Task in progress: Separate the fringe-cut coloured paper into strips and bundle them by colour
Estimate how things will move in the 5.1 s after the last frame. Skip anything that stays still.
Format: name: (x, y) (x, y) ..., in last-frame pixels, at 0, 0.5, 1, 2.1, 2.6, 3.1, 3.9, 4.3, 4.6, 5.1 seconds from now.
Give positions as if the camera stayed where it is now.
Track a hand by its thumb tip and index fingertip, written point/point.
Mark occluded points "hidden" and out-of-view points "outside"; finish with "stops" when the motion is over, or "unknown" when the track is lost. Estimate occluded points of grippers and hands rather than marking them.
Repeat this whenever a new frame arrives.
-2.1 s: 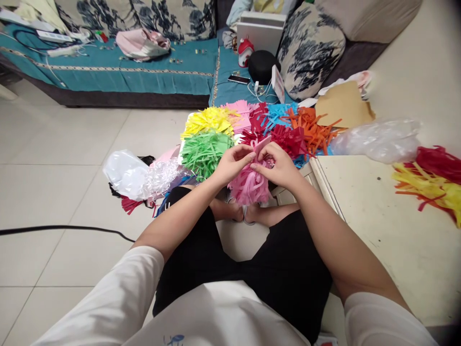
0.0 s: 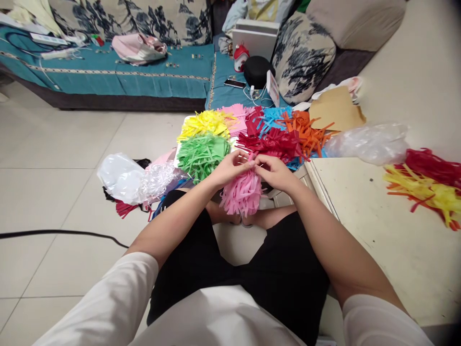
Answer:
large bundle of pink fringed paper: (242, 191) (243, 188) (238, 194) (246, 191) (227, 188) (245, 150) (252, 156) stops
pink fringed paper strip: hidden hidden hidden hidden hidden hidden (347, 223) (395, 222) (375, 213) (371, 224)
left hand: (261, 164)/(248, 161) (242, 171)/(245, 171) (241, 175)/(250, 165) (242, 174)/(248, 178) (225, 172)/(231, 172) (233, 129)/(236, 117) (344, 215)/(336, 208) (398, 211)/(380, 203) (352, 194)/(349, 191) (340, 222)/(343, 222)
right hand: (249, 169)/(257, 172) (256, 169)/(263, 171) (248, 173)/(247, 168) (270, 168)/(269, 169) unknown

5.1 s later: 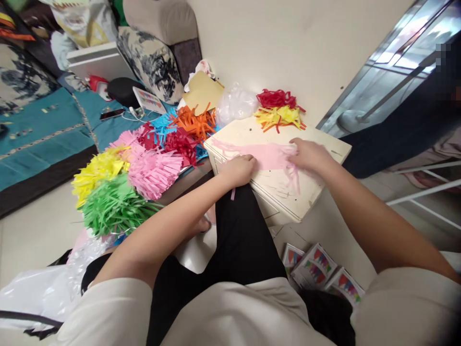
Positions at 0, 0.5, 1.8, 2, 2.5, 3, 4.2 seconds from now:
pink fringed paper strip: (268, 156) (265, 157) (261, 172) (260, 172) (265, 175) stops
left hand: (250, 170)/(255, 167) (240, 163)/(247, 164) (235, 172)/(235, 162) (212, 161)/(218, 157) (255, 176)/(252, 175) (252, 169)/(249, 172) (253, 167)/(248, 167)
right hand: (287, 157)/(290, 147) (274, 173)/(266, 170) (271, 184)/(268, 189) (274, 180)/(273, 187) (273, 177)/(278, 181) (279, 172)/(283, 179) (284, 171)/(287, 177)

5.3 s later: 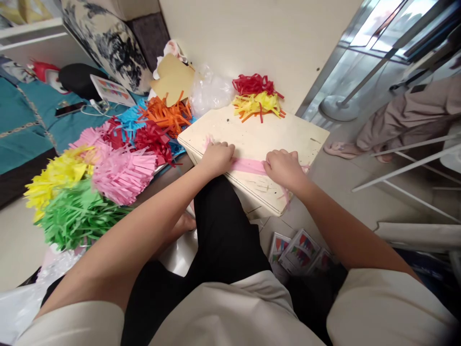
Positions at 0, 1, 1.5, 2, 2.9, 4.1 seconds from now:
left hand: (232, 157)/(229, 155) (258, 188)/(255, 168) (253, 182)/(250, 163) (244, 176)/(239, 157) (239, 172)/(233, 155) (229, 161)/(239, 153)
right hand: (267, 161)/(267, 167) (262, 188)/(255, 174) (259, 182)/(252, 166) (256, 181)/(251, 166) (245, 173)/(244, 157) (248, 160)/(247, 155)

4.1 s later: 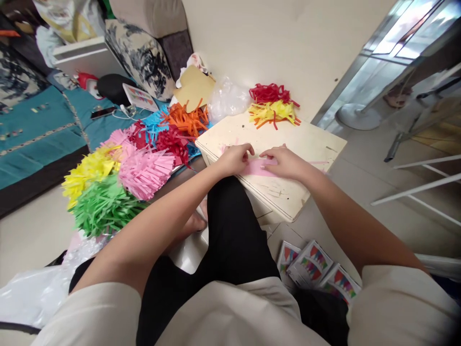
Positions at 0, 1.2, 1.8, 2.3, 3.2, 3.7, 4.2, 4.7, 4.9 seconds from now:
pink fringed paper strip: (258, 166) (153, 200) (160, 200) (162, 204) (148, 207) (149, 200) (151, 201) (156, 197) (156, 197)
left hand: (242, 166)/(251, 158) (142, 205)/(142, 210) (146, 209)/(147, 211) (154, 217)/(155, 209) (155, 199)/(164, 194) (157, 198)/(169, 191) (159, 200)/(168, 193) (166, 203)/(171, 198) (165, 203)/(170, 197)
right hand: (260, 165)/(259, 161) (157, 188)/(169, 185) (161, 188)/(174, 188) (161, 195)/(174, 193) (128, 197)/(158, 191) (133, 195)/(159, 191) (142, 193)/(162, 189) (152, 180)/(169, 181) (151, 179)/(169, 181)

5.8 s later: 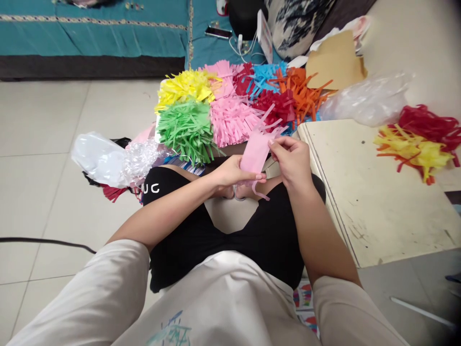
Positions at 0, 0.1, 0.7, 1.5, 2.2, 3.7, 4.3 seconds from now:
pink fringed paper strip: (255, 154) (257, 154) (255, 155) (248, 156) (238, 150) (238, 145) (297, 157)
left hand: (274, 178)/(261, 173) (273, 180)/(262, 175) (268, 167)/(259, 152) (256, 135)/(236, 125) (247, 120)/(224, 120) (242, 106)/(221, 114) (340, 127)/(300, 114)
right hand: (264, 136)/(271, 147) (267, 134)/(272, 146) (261, 138)/(268, 149) (245, 152)/(252, 157) (243, 162)/(249, 163) (252, 165)/(252, 155) (308, 144)/(307, 159)

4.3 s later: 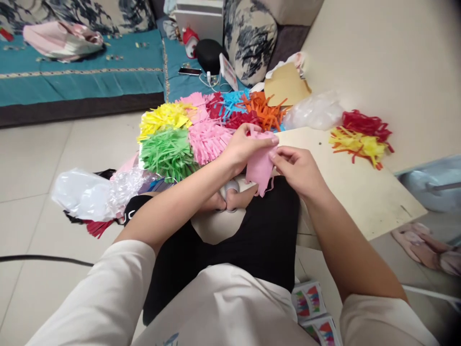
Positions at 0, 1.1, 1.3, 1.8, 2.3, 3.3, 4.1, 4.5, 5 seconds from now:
pink fringed paper strip: (261, 163) (335, 178) (331, 189) (334, 208) (327, 205) (323, 202) stops
left hand: (286, 136)/(257, 129) (305, 168)/(326, 151) (318, 173)/(333, 167) (319, 202)/(316, 204) (316, 200)/(311, 205) (313, 190)/(307, 192) (311, 190)/(307, 192) (310, 189)/(307, 192) (312, 189)/(311, 191)

